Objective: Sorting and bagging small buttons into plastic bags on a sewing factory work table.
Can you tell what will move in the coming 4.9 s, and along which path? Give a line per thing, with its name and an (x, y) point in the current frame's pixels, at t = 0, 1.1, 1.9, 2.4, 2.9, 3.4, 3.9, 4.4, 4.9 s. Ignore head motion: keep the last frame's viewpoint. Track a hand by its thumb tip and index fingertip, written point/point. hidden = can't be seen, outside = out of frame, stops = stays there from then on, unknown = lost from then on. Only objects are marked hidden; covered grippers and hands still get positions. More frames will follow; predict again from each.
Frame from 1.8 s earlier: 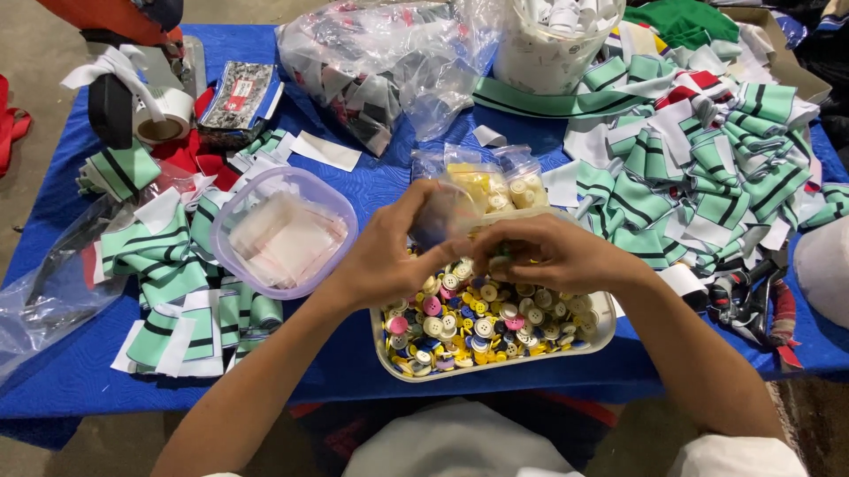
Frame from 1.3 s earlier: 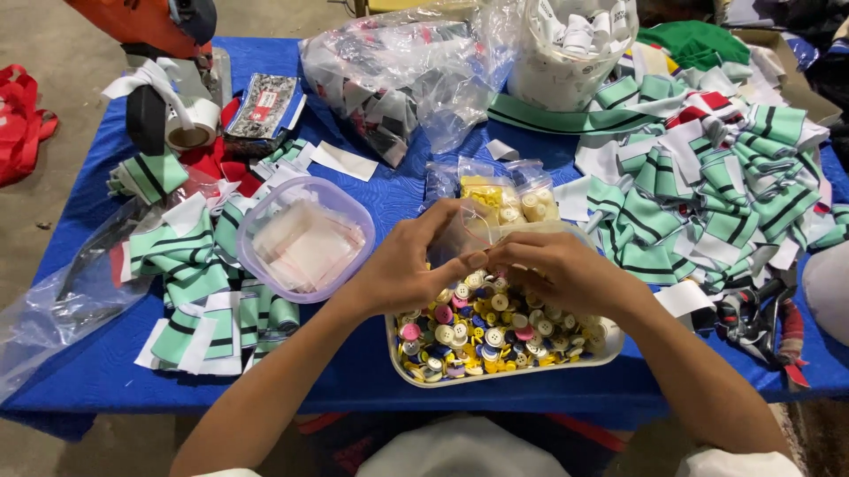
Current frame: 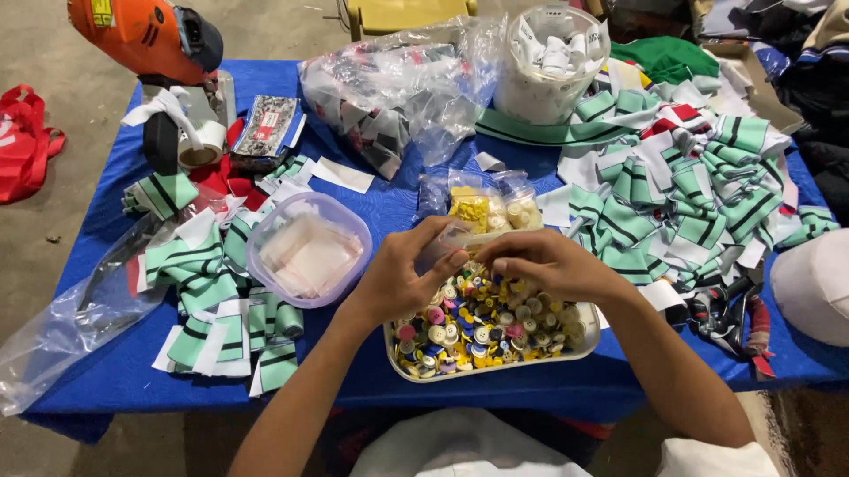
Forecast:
small clear zip bag of buttons: (448, 244) (466, 290) (470, 289) (467, 285) (468, 285) (471, 288) (467, 293) (463, 282) (460, 281)
left hand: (466, 256)/(471, 230) (476, 312)/(468, 268) (472, 317)/(472, 270) (477, 309)/(467, 269) (479, 309)/(467, 269) (475, 313)/(466, 268) (470, 317)/(471, 273) (471, 299)/(466, 268) (466, 292)/(467, 270)
right hand: (496, 265)/(475, 260) (506, 279)/(488, 274) (504, 257)/(490, 256) (493, 310)/(477, 307) (495, 289)/(490, 286) (502, 279)/(494, 274) (493, 287)/(481, 284) (484, 312)/(473, 301) (493, 283)/(476, 277)

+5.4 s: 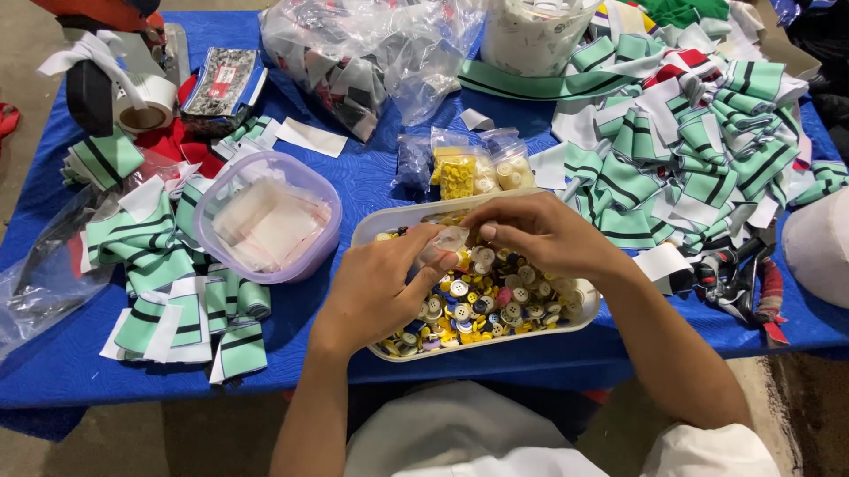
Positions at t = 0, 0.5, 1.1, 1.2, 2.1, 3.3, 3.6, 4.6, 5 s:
small clear zip bag of buttons: (443, 245) (446, 246) (448, 247) (447, 247) (451, 252) (452, 248) (455, 245) stops
left hand: (450, 258)/(449, 237) (452, 258)/(448, 237) (454, 261)/(449, 235) (453, 261)/(449, 235) (463, 275)/(446, 237) (458, 284)/(453, 244) (461, 287)/(454, 246) (459, 278)/(462, 223) (458, 275)/(459, 214)
right hand: (483, 223)/(456, 219) (504, 247)/(480, 246) (496, 268)/(472, 258) (495, 270)/(471, 259) (482, 239)/(465, 232) (488, 242)/(474, 235) (487, 244)/(475, 236) (488, 237)/(480, 233) (487, 244)/(481, 248)

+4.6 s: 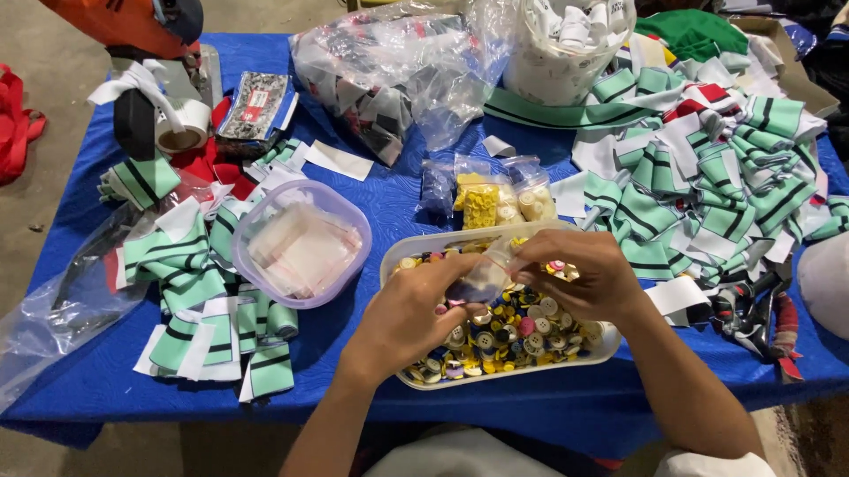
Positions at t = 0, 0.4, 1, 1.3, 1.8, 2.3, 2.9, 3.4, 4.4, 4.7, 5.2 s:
small clear zip bag of buttons: (486, 274) (488, 279) (479, 278) (477, 289) (476, 290) (477, 293) (475, 288) (477, 282) (476, 287) stops
left hand: (485, 312)/(490, 259) (484, 309)/(487, 251) (488, 313)/(485, 250) (495, 315)/(482, 257) (494, 314)/(480, 265) (496, 312)/(482, 270) (494, 307)/(479, 266) stops
right hand: (515, 274)/(508, 270) (514, 281)/(509, 285) (501, 304)/(489, 294) (506, 298)/(490, 300) (514, 275)/(484, 267) (508, 302)/(488, 288) (503, 275)/(486, 269) (499, 256)/(491, 255) (529, 279)/(510, 272) (522, 272)/(504, 269) (513, 267)/(493, 267)

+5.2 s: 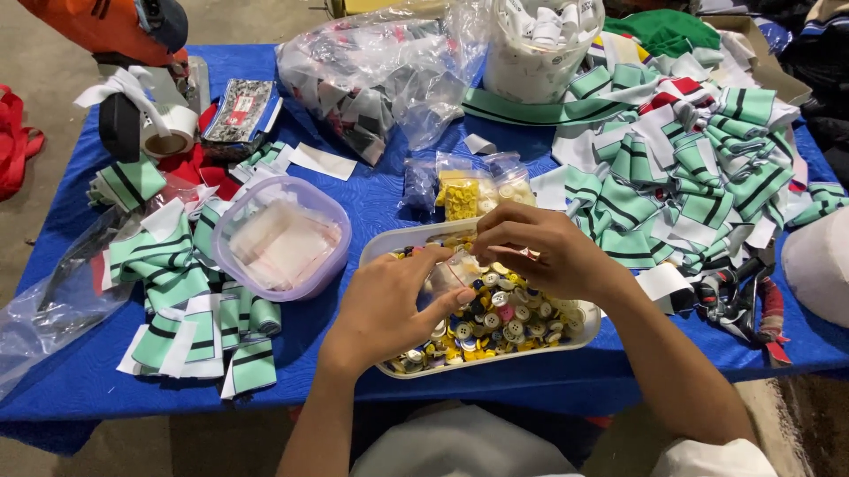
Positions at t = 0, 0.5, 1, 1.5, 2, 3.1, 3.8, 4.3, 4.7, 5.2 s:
right hand: (488, 252)/(467, 252) (477, 273)/(463, 269) (479, 282)/(461, 268) (487, 273)/(464, 263) (488, 255)/(460, 245) (488, 248)/(462, 243) (487, 253)/(459, 249) (496, 231)/(470, 225) (491, 253)/(462, 236) (490, 263)/(465, 246)

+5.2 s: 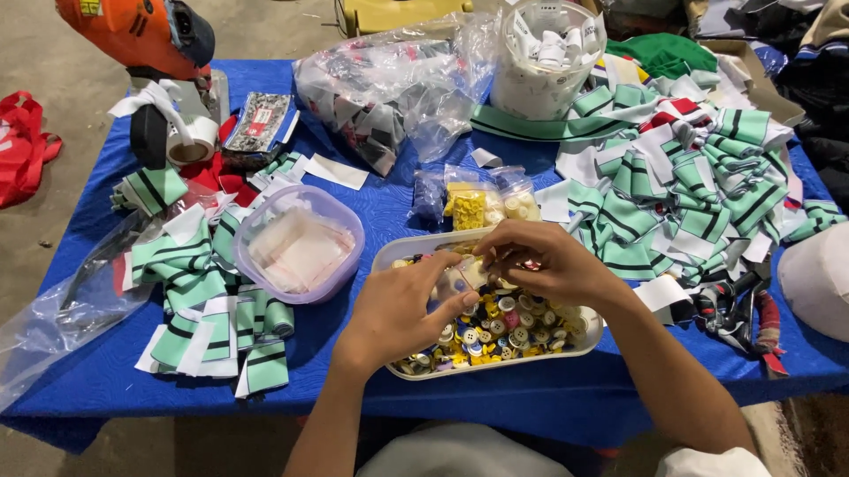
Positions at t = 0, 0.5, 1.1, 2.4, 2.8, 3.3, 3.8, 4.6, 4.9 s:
right hand: (497, 271)/(473, 254) (493, 282)/(473, 269) (489, 305)/(470, 284) (488, 271)/(478, 263) (494, 302)/(476, 291) (496, 296)/(473, 284) (492, 287)/(475, 278) (499, 251)/(475, 244) (499, 265)/(471, 247)

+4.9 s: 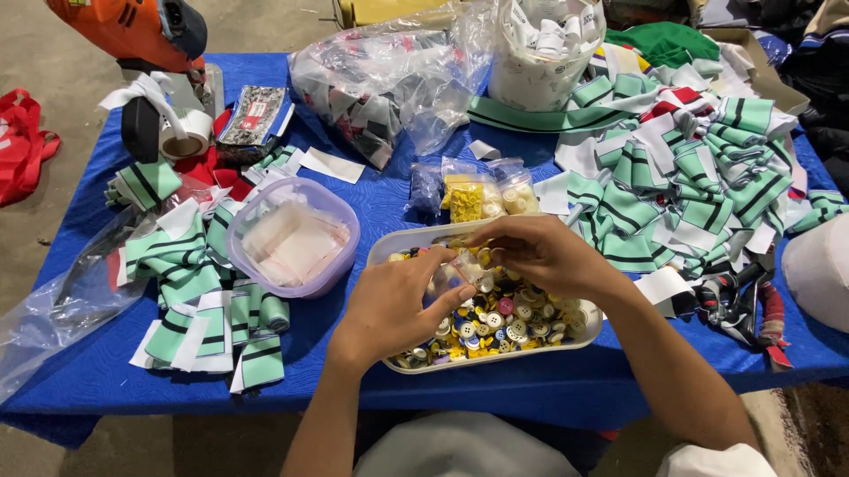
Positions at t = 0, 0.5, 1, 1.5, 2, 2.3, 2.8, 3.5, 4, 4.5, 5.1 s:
right hand: (497, 257)/(467, 238) (492, 259)/(466, 251) (490, 263)/(473, 261) (496, 249)/(478, 240) (498, 283)/(484, 261) (491, 275)/(474, 262) (491, 261)/(480, 254) (497, 256)/(480, 247) (505, 235)/(482, 230) (515, 238)/(494, 229) (498, 260)/(482, 252)

